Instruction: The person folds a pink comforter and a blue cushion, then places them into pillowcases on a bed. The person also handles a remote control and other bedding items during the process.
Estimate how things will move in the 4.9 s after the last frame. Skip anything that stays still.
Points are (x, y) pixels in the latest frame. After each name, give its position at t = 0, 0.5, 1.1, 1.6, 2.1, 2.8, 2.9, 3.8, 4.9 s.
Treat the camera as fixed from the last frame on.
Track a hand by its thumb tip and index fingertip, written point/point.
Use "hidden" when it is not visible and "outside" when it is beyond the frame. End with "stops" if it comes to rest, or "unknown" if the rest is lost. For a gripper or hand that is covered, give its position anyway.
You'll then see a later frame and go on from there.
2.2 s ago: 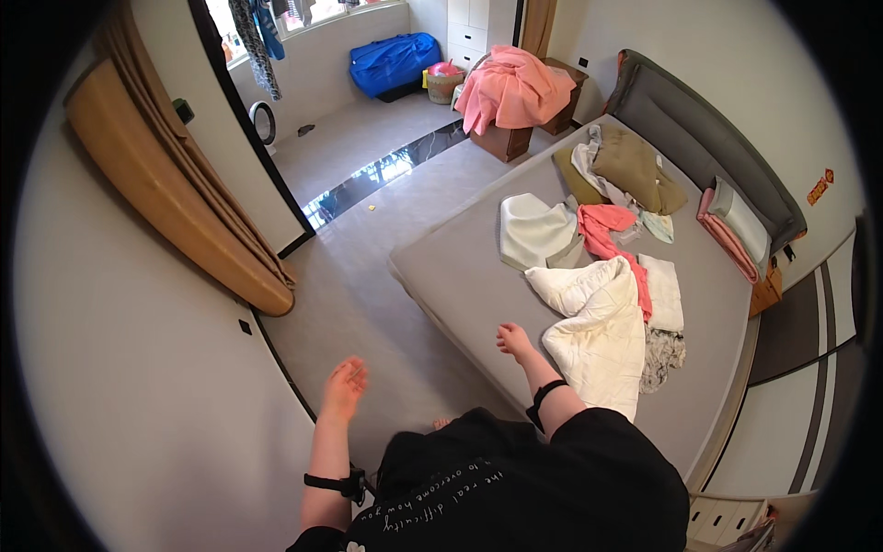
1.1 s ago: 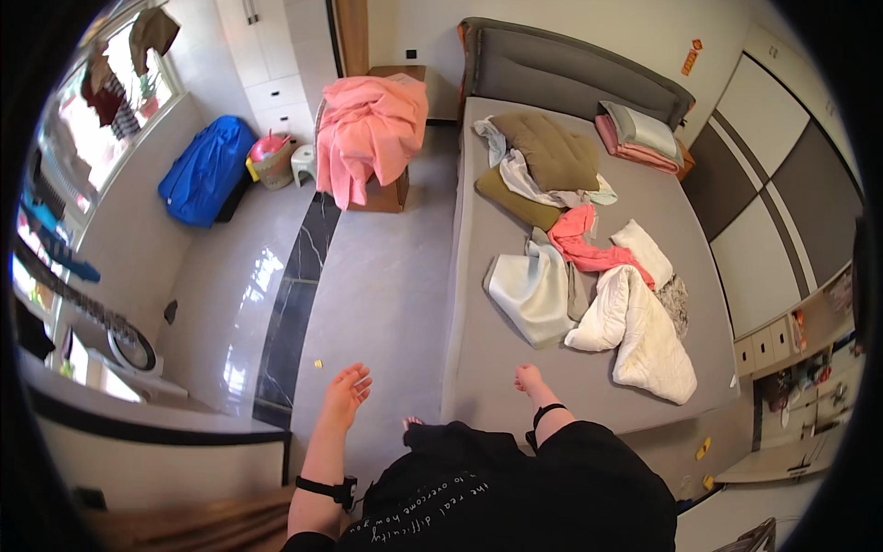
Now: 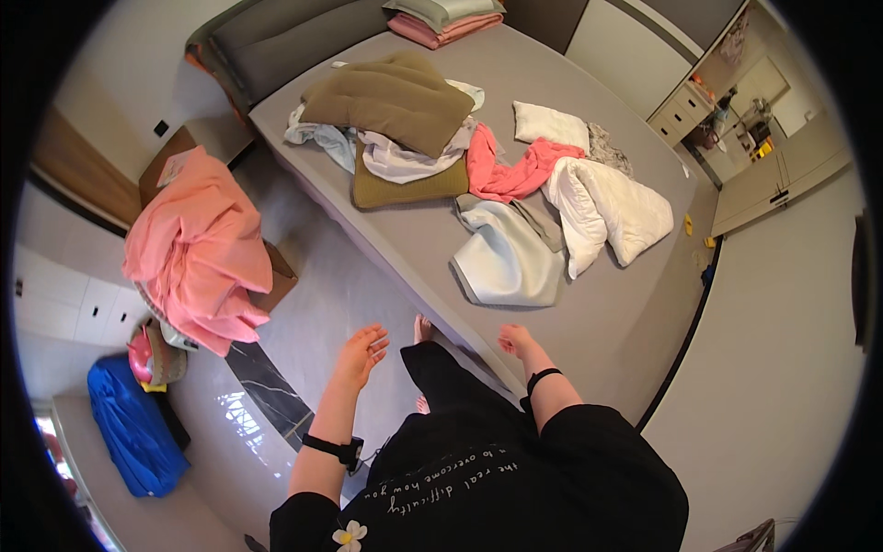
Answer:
brown pillow: (388, 110) (388, 110) (388, 110) (386, 113) (479, 91) (554, 186) stops
olive green pillow: (403, 189) (403, 189) (403, 189) (403, 189) (403, 189) (403, 189) (405, 140) (409, 136) (436, 167)
brown pillow with yellow corner: (407, 66) (407, 66) (407, 66) (407, 66) (407, 66) (407, 66) (407, 66) (371, 73) (379, 106)
lavender striped pillowcase: (407, 163) (407, 163) (407, 163) (407, 163) (454, 127) (481, 200) stops
left hand: (372, 332)/(378, 327) (349, 237)/(354, 237) (336, 167)/(337, 173) (347, 130)/(340, 149) (433, 70)/(440, 75) (337, 152)/(328, 156) (331, 149)/(322, 155) (346, 72)/(346, 74) (427, 120)/(436, 132)
right hand: (501, 327)/(501, 328) (466, 252)/(468, 254) (447, 169)/(456, 179) (440, 151)/(442, 157) (531, 138)/(537, 140) (432, 188)/(432, 193) (419, 182)/(424, 187) (399, 156)/(398, 158) (425, 200)/(426, 202)

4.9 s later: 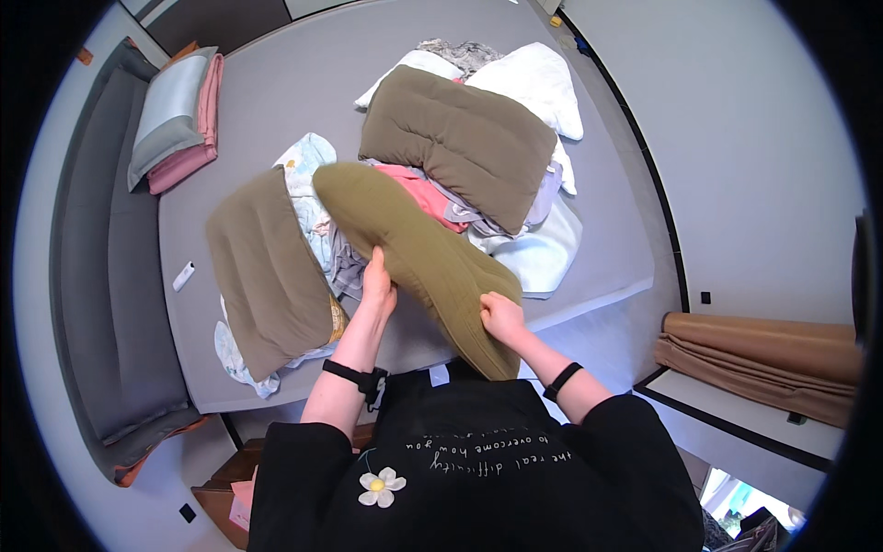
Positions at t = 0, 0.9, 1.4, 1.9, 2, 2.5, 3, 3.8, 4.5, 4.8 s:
olive green pillow: (421, 262) (406, 162) (399, 161) stops
white remote control: (183, 276) (183, 276) (183, 276) (183, 276) (183, 276) (183, 276) (183, 276) (193, 282) (134, 357) (96, 377)
light blue patterned cloth: (312, 200) (312, 200) (312, 200) (312, 200) (235, 343) stops
left hand: (376, 248)/(393, 244) (403, 227)/(393, 221) (294, 323)/(293, 322) (241, 359)/(241, 359) (229, 349)/(229, 349) (220, 332)/(220, 332) (196, 345)/(194, 343) (196, 364)/(199, 362) (140, 362)/(128, 345) (110, 383)/(101, 376)
right hand: (484, 309)/(485, 309) (487, 274)/(488, 264) (389, 286)/(387, 274) (281, 319)/(280, 305) (264, 315)/(264, 301) (234, 309)/(236, 295) (208, 293)/(210, 279) (212, 284)/(206, 271) (150, 353)/(156, 356) (103, 359)/(108, 359)

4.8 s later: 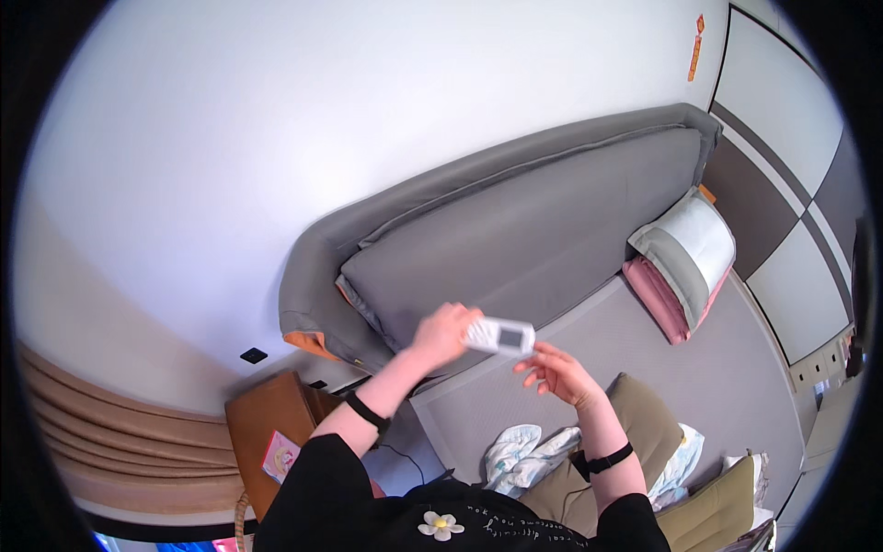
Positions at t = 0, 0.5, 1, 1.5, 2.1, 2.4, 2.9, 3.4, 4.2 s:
white remote control: (498, 337) (406, 222) (404, 231) stops
left hand: (473, 338)/(478, 316) (403, 240)/(390, 222) (508, 319)/(510, 294) (585, 503)/(599, 488) (594, 549)/(606, 539) outside/(609, 548) outside outside outside
right hand: (538, 360)/(522, 349) (571, 402)/(566, 385) (614, 491)/(611, 482) outside outside outside outside outside unknown

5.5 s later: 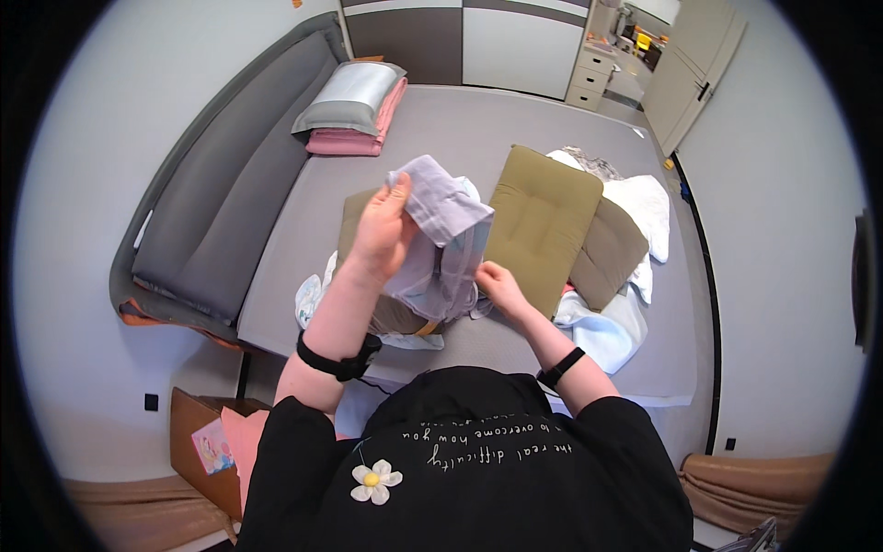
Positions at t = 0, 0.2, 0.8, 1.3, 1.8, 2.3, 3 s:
lavender striped pillowcase: (441, 241) (426, 258) (405, 286) (335, 242) (257, 221) (333, 275) (319, 267)
left hand: (400, 178)/(422, 178) (354, 186)/(368, 190) (276, 263)/(289, 262) (225, 198)/(232, 197) (186, 272)/(185, 269) (309, 352)/(306, 356) (342, 275)/(354, 282)
right hand: (477, 274)/(476, 275) (541, 222)/(535, 230) (521, 235)/(519, 236) (397, 127)/(388, 122) (344, 174)/(333, 171) (399, 266)/(398, 268) (427, 295)/(443, 287)

